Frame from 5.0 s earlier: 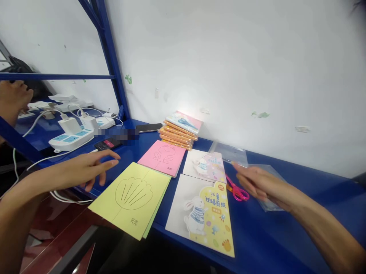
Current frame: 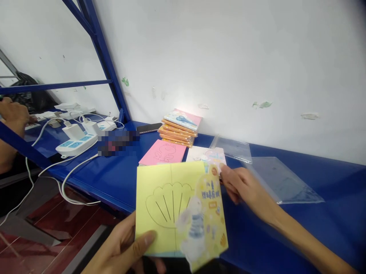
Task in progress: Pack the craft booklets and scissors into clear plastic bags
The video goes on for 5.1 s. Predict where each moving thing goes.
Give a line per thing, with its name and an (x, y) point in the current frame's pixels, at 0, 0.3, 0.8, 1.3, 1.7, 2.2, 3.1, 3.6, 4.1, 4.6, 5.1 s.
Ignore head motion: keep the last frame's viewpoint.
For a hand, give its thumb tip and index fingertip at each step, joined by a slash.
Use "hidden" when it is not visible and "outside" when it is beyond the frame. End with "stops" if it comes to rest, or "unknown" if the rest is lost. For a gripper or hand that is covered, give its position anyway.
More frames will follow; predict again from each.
yellow craft paper stack with shell drawing: hidden (166, 174) (168, 177) (171, 179) (171, 179) (171, 176) (173, 181) (158, 166) (143, 163) (134, 157) (138, 155)
yellow booklet cover with rabbit: (205, 219) (197, 181) (196, 184) (195, 182) (197, 183) (198, 181) (201, 186) (185, 172) (177, 166) (164, 154) (165, 156)
clear plastic bag: (232, 149) (232, 149) (232, 149) (232, 149) (232, 149) (232, 149) (255, 119) (212, 147) (211, 142) (214, 137) (211, 146)
right hand: (217, 170)/(232, 198) (205, 186)/(199, 174) (201, 187)/(197, 178) stops

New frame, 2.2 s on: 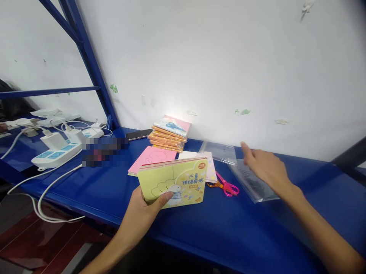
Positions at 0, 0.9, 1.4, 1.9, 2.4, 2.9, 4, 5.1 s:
yellow craft paper stack with shell drawing: (161, 183) (163, 188) (148, 173) (132, 172) (123, 165) (126, 164) (134, 173) (127, 201)
yellow booklet cover with rabbit: (188, 186) (190, 191) (174, 178) (167, 172) (154, 162) (154, 164) (163, 178) (131, 185)
clear plastic bag: (219, 152) (235, 126) (200, 152) (199, 147) (201, 142) (198, 151) (208, 166) (204, 152)
left hand: (175, 189)/(170, 177) (179, 198)/(176, 180) (165, 180)/(158, 167) (154, 179)/(145, 160) (145, 167)/(136, 154) (144, 170)/(139, 155) (152, 178)/(151, 164) (129, 198)/(130, 182)

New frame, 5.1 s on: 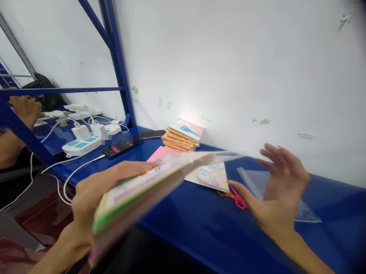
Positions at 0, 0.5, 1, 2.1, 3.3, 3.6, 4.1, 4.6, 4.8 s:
yellow craft paper stack with shell drawing: (146, 194) (181, 221) (238, 192) (180, 178) (175, 177) (179, 178) (178, 180) (173, 179) (173, 177)
yellow booklet cover with rabbit: (150, 180) (189, 222) (220, 189) (174, 191) (174, 191) stops
clear plastic bag: (220, 158) (210, 173) (214, 184) (177, 182) (174, 183) (177, 183) (176, 184) stops
pink scissors: (237, 198) (237, 198) (237, 198) (237, 198) (205, 167) (202, 156) (192, 156) (184, 167) (182, 170)
left hand: (147, 192)/(149, 177) (167, 217)/(181, 212) (170, 196)/(158, 156) (166, 173)/(165, 170) (167, 168)/(169, 171) (167, 170)/(170, 166) (168, 171)/(170, 163) (163, 172)/(169, 163) (164, 172)/(169, 166)
right hand: (228, 179)/(274, 148) (222, 200)/(207, 193) (227, 199)/(222, 188) (234, 186)/(241, 190) (202, 168)/(211, 164) (200, 158)/(205, 160) (194, 158)/(192, 155) (194, 164)/(183, 159) (193, 164)/(183, 164)

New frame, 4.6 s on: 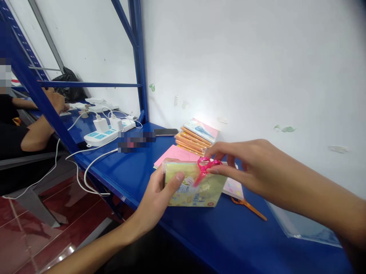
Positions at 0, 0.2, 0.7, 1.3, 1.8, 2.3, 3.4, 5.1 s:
yellow craft paper stack with shell drawing: (193, 179) (193, 178) (192, 176) (196, 178) (209, 205) (208, 224) (210, 231) hidden
yellow booklet cover with rabbit: (193, 194) (193, 194) (193, 196) (196, 195) (207, 231) (206, 253) (208, 257) hidden
clear plastic bag: (193, 184) (193, 184) (192, 183) (194, 183) (207, 218) (207, 239) (208, 244) hidden
pink scissors: (205, 168) (203, 171) (198, 181) (186, 199) (201, 238) (203, 255) (204, 255) hidden
left hand: (184, 171)/(188, 162) (185, 172)/(188, 165) (183, 172)/(188, 160) (188, 173)/(186, 162) (198, 190)/(195, 185) (194, 202)/(194, 188) (201, 213)/(209, 209) unknown
right hand: (215, 166)/(204, 160) (214, 167)/(204, 166) (208, 170)/(201, 173) (212, 170)/(203, 159) (220, 177)/(212, 182) (224, 199)/(216, 198) (224, 201)/(217, 207) (273, 174)/(262, 189)

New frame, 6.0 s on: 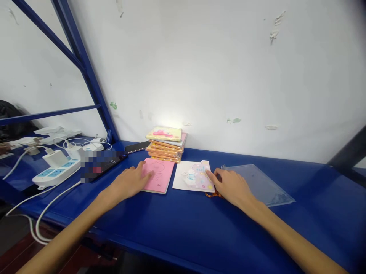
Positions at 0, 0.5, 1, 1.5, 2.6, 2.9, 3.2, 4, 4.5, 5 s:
pink craft paper stack: (157, 175) (155, 175) (155, 176) (155, 174) (157, 185) (157, 183) (160, 193) (155, 196) (160, 191) (143, 185)
pastel pink booklet cover with rabbit: (194, 176) (193, 177) (194, 177) (195, 176) (182, 187) (180, 192) (181, 193) (179, 196) (183, 194) (169, 185)
clear plastic bag: (262, 184) (262, 184) (262, 184) (262, 184) (262, 184) (262, 184) (262, 184) (262, 184) (262, 184) (246, 179)
left hand: (152, 171)/(145, 165) (156, 177)/(142, 165) (156, 178)/(142, 172) (155, 176)/(143, 166) (150, 183)/(140, 174) (152, 186)/(131, 164) (151, 194)/(145, 185) (160, 193)/(153, 178) (169, 194)/(166, 181) (159, 190)/(154, 176)
right hand: (208, 172)/(216, 183) (206, 175)/(217, 188) (207, 178)/(217, 189) (208, 176)/(216, 187) (197, 181)/(204, 196) (192, 193)/(191, 184) (191, 197)/(185, 188) (187, 200)/(180, 192) (235, 153)/(234, 162) (240, 162)/(251, 165)

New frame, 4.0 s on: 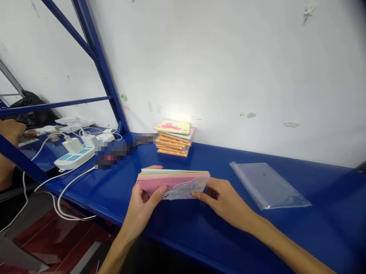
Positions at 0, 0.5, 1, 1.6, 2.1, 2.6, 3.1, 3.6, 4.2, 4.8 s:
pink craft paper stack: (163, 184) (168, 181) (152, 174) (184, 179) (165, 181) (174, 189) (162, 181) (166, 183) (165, 189) (171, 191)
pastel pink booklet cover with rabbit: (186, 187) (190, 185) (176, 176) (208, 185) (189, 184) (194, 196) (181, 184) (186, 189) (182, 198) (191, 202)
clear plastic bag: (268, 186) (268, 186) (257, 177) (245, 194) (234, 193) (238, 199) (230, 200) (232, 203) (233, 200) (224, 202)
left hand: (167, 183)/(160, 168) (175, 184)/(173, 172) (167, 180)/(161, 167) (198, 180)/(190, 178) (180, 180)/(172, 173) (187, 186)/(181, 184) (174, 179)/(167, 180) (176, 180)/(170, 173) (175, 185)/(175, 180) (184, 191)/(182, 180)
right hand: (194, 192)/(186, 184) (247, 148)/(245, 158) (251, 159)/(263, 163) (230, 158)/(236, 160) (226, 161)/(231, 165) (225, 166)/(229, 170) (224, 166)/(228, 170) (224, 166)/(225, 171) (223, 164)/(224, 169) (217, 167)/(216, 171)

